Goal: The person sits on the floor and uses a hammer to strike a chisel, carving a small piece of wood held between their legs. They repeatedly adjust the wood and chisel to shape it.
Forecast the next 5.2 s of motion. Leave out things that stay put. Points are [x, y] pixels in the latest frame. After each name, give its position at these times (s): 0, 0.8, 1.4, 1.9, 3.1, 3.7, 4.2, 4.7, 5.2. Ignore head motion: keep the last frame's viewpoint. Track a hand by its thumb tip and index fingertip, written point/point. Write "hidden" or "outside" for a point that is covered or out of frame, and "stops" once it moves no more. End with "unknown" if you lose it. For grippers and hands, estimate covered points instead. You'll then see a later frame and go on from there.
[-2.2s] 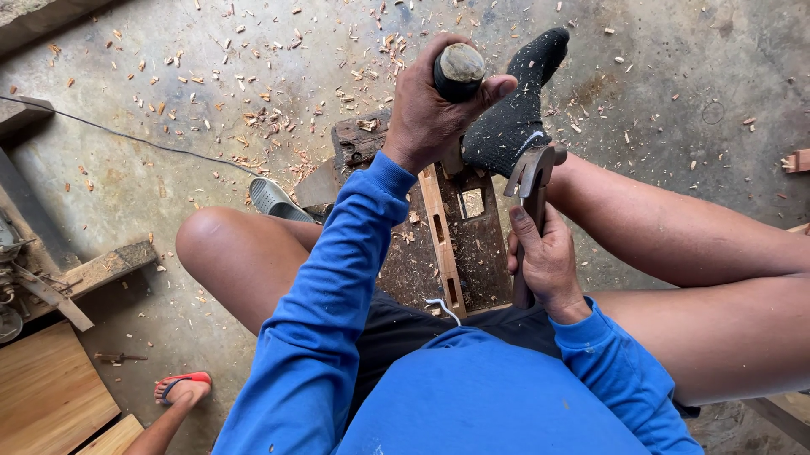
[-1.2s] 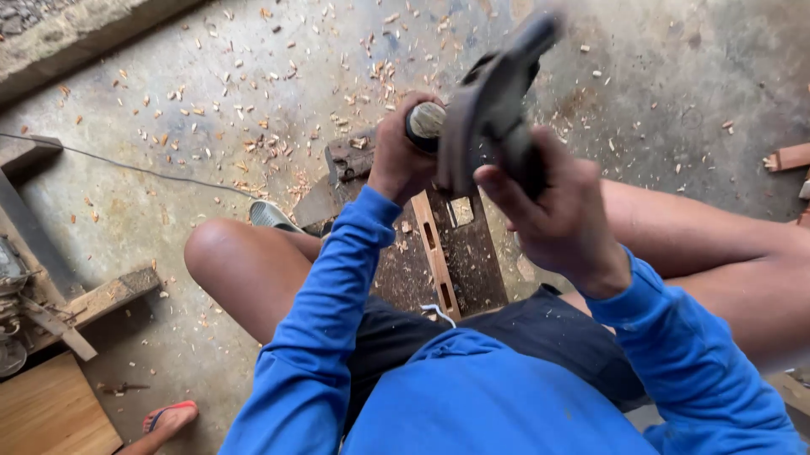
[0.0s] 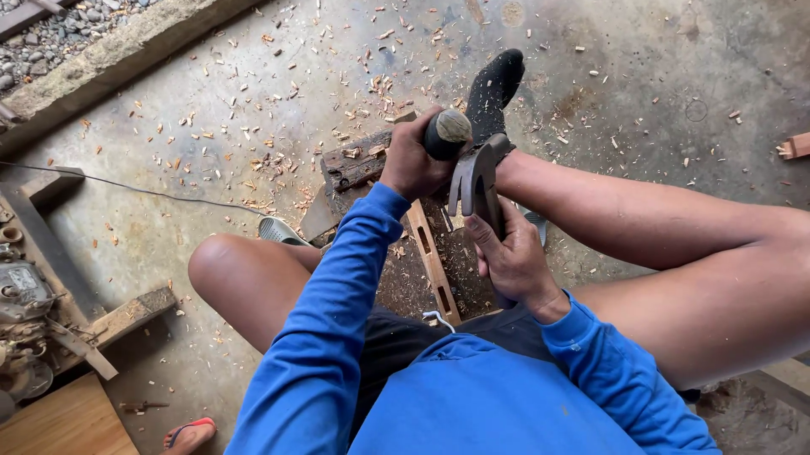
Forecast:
claw hammer: [483, 196] [495, 183] [400, 200] [431, 194] [613, 190] [404, 171] [428, 194] [520, 229] [504, 238]
black-handled chisel: [445, 135] [402, 167] [400, 157] [398, 149] [425, 137] [408, 145] [396, 150] [353, 105] [355, 152]
left hand: [468, 147]/[458, 123] [431, 169]/[420, 156] [431, 180]/[419, 160] [424, 151]/[416, 141] [449, 150]/[441, 135] [423, 165]/[412, 142] [405, 138]/[402, 125] [355, 90]/[359, 87] [385, 142]/[361, 128]
right hand: [469, 221]/[468, 215] [469, 245]/[489, 180] [415, 227]/[433, 213] [430, 217]/[455, 208] [517, 204]/[527, 192] [421, 204]/[447, 191] [388, 200]/[406, 176] [510, 248]/[506, 257] [496, 250]/[494, 263]

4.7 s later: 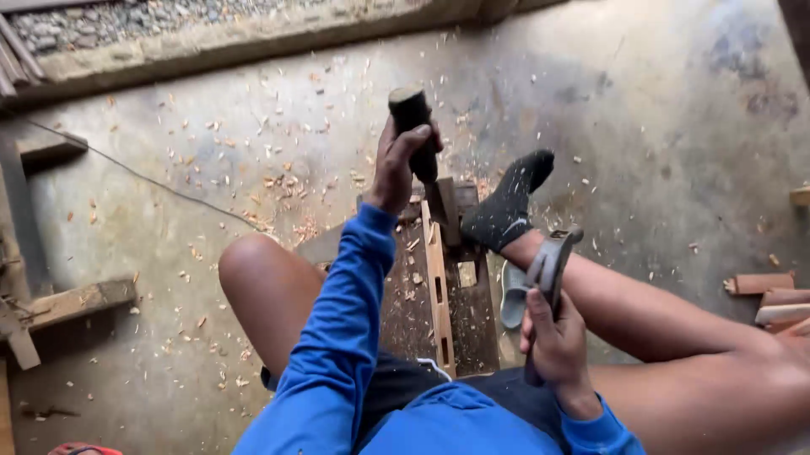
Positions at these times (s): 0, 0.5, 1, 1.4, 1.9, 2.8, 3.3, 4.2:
claw hammer: [544, 288] [527, 294] [517, 290] [528, 254] [465, 241] [511, 255] [474, 240] [545, 273]
black-handled chisel: [419, 145] [411, 186] [425, 219] [419, 219] [424, 220] [433, 221] [439, 211] [389, 240]
left hand: [428, 133]/[427, 131] [442, 184]/[421, 167] [456, 216]/[445, 203] [449, 217]/[439, 204] [457, 233]/[447, 220] [459, 219]/[451, 205] [466, 226]/[456, 203] [385, 192]/[366, 199]
right hand: [534, 304]/[525, 311] [520, 303]/[511, 316] [508, 302]/[502, 314] [520, 283]/[513, 280] [475, 272]/[501, 255] [502, 288]/[508, 270] [485, 280]/[508, 255] [527, 285]/[523, 286]

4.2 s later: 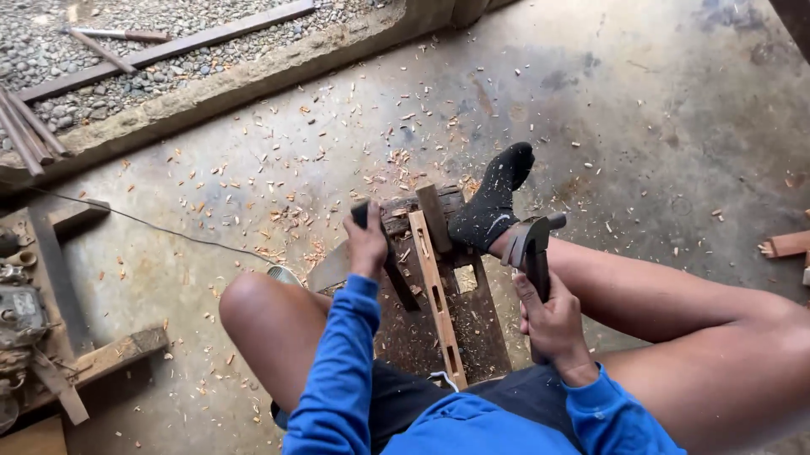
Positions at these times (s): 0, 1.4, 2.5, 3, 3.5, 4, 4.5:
claw hammer: [535, 265] [516, 264] [515, 91] [487, 85] [477, 78] [486, 80] [496, 53]
black-handled chisel: [383, 250] [404, 286] stops
wooden-handled chisel: [435, 222] [390, 168] [415, 158] [447, 200] [410, 161] stops
left hand: [376, 205]/[360, 214] [392, 157]/[395, 138] [456, 147]/[447, 142] [479, 209]/[483, 192] [448, 147]/[443, 148] [450, 147]/[447, 151] [451, 148]/[449, 153]
right hand: [518, 279]/[517, 280] [502, 280]/[503, 287] [497, 12]/[495, 50] [450, 44]/[468, 70] [446, 37]/[458, 63] [450, 50]/[472, 58] [467, 7]/[479, 21]

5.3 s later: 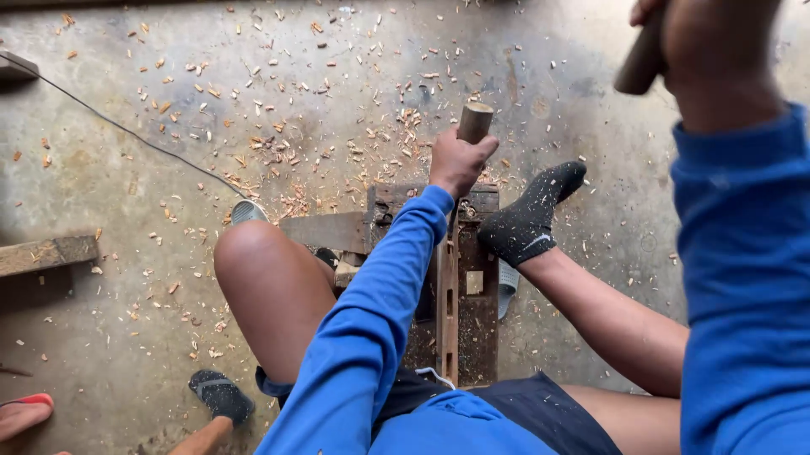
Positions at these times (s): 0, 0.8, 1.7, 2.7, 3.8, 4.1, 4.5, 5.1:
claw hammer: [645, 53] [516, 124] [569, 191] [646, 42] [534, 336] [518, 335] [513, 329] [552, 293]
wooden-handled chisel: [468, 145] [470, 157] [479, 261] [463, 155] [484, 308] [444, 219] [455, 244] [464, 234]
left hand: [493, 138]/[481, 142] [491, 151]/[480, 156] [505, 268]/[499, 238] [483, 148]/[470, 154] [509, 326]/[501, 314] [484, 224]/[468, 210] [490, 234]/[470, 223] [495, 231]/[481, 225]
right hand: outside [531, 148]/[539, 122] [543, 227]/[559, 210] [502, 166]/[500, 139] [503, 356]/[515, 343] [489, 349]/[500, 337] [485, 344]/[495, 333] [527, 325]/[528, 310]

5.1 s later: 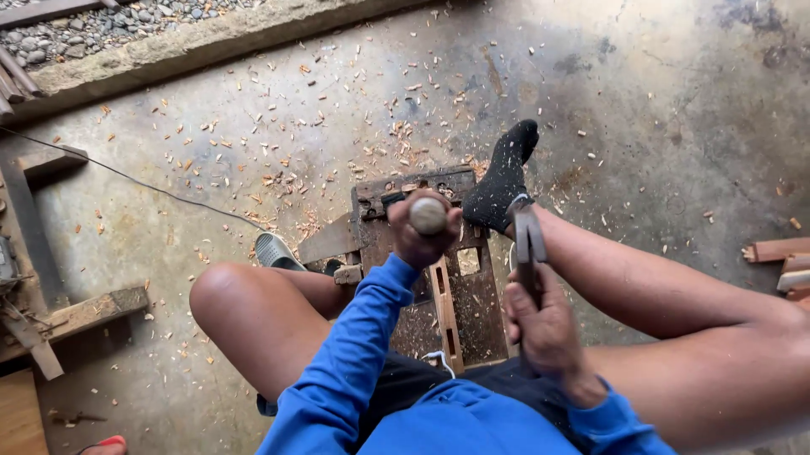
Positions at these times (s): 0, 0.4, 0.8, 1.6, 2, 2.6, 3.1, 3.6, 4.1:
claw hammer: [528, 259] [480, 228] [611, 180] [529, 249] [513, 321] [550, 320] [487, 257] [545, 282] [551, 278]
wooden-handled chisel: [428, 219] [432, 215] [429, 205] [479, 195] [478, 268] [461, 310] [452, 235] [478, 292] [446, 214]
left hand: [456, 210]/[443, 207] [457, 209]/[443, 201] [458, 202]/[442, 200] [481, 191]/[473, 178] [501, 251]/[485, 243] [485, 324]/[479, 311] [483, 234]/[471, 225] [506, 299]/[499, 287] [478, 236]/[464, 220]
right hand: [508, 294]/[511, 281] [518, 242]/[497, 241] [561, 255]/[578, 220] [525, 280]/[508, 249] [510, 341]/[508, 345] [539, 335]/[531, 335] [502, 290]/[518, 276] [533, 306]/[532, 308] [538, 300]/[533, 303]

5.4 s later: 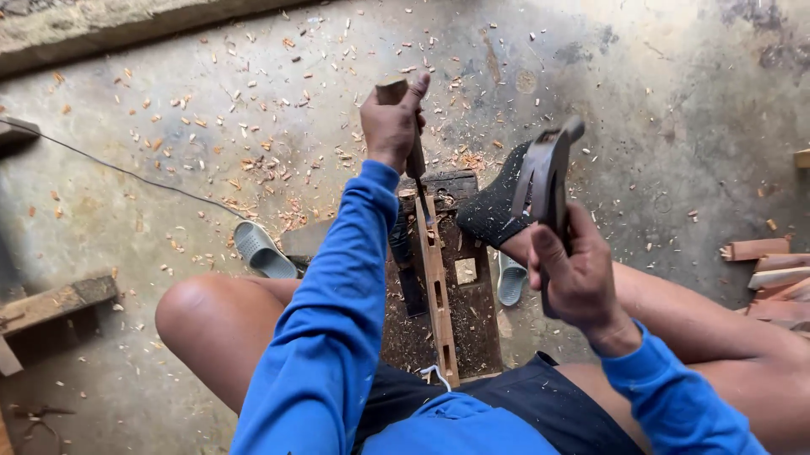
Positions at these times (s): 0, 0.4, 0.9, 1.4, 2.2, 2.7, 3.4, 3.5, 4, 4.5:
claw hammer: [548, 196] [485, 44] [440, 94] [544, 230] [537, 256] [534, 272] [475, 357] [492, 397] [523, 428] [462, 395]
wooden-handled chisel: [405, 130] [426, 133] [425, 133] [392, 239] [373, 197] [452, 303] [444, 294] [448, 310] [448, 309] [416, 158]
left hand: [423, 76]/[411, 91] [446, 98]/[433, 108] [448, 117]/[442, 124] [451, 276]/[442, 253] [375, 161]/[359, 164] [469, 304]/[447, 288] [484, 326]/[471, 318] [480, 323]/[470, 315] [477, 317]/[470, 315] [451, 166]/[445, 162]
right hand: [539, 233]/[530, 218] [464, 68]/[480, 70] [441, 109]/[469, 124] [539, 240]/[531, 241] [532, 265]/[520, 266] [525, 301]/[522, 289] [504, 386]/[505, 356] [507, 415]/[510, 386] [505, 432]/[512, 412] [490, 409]/[497, 380]

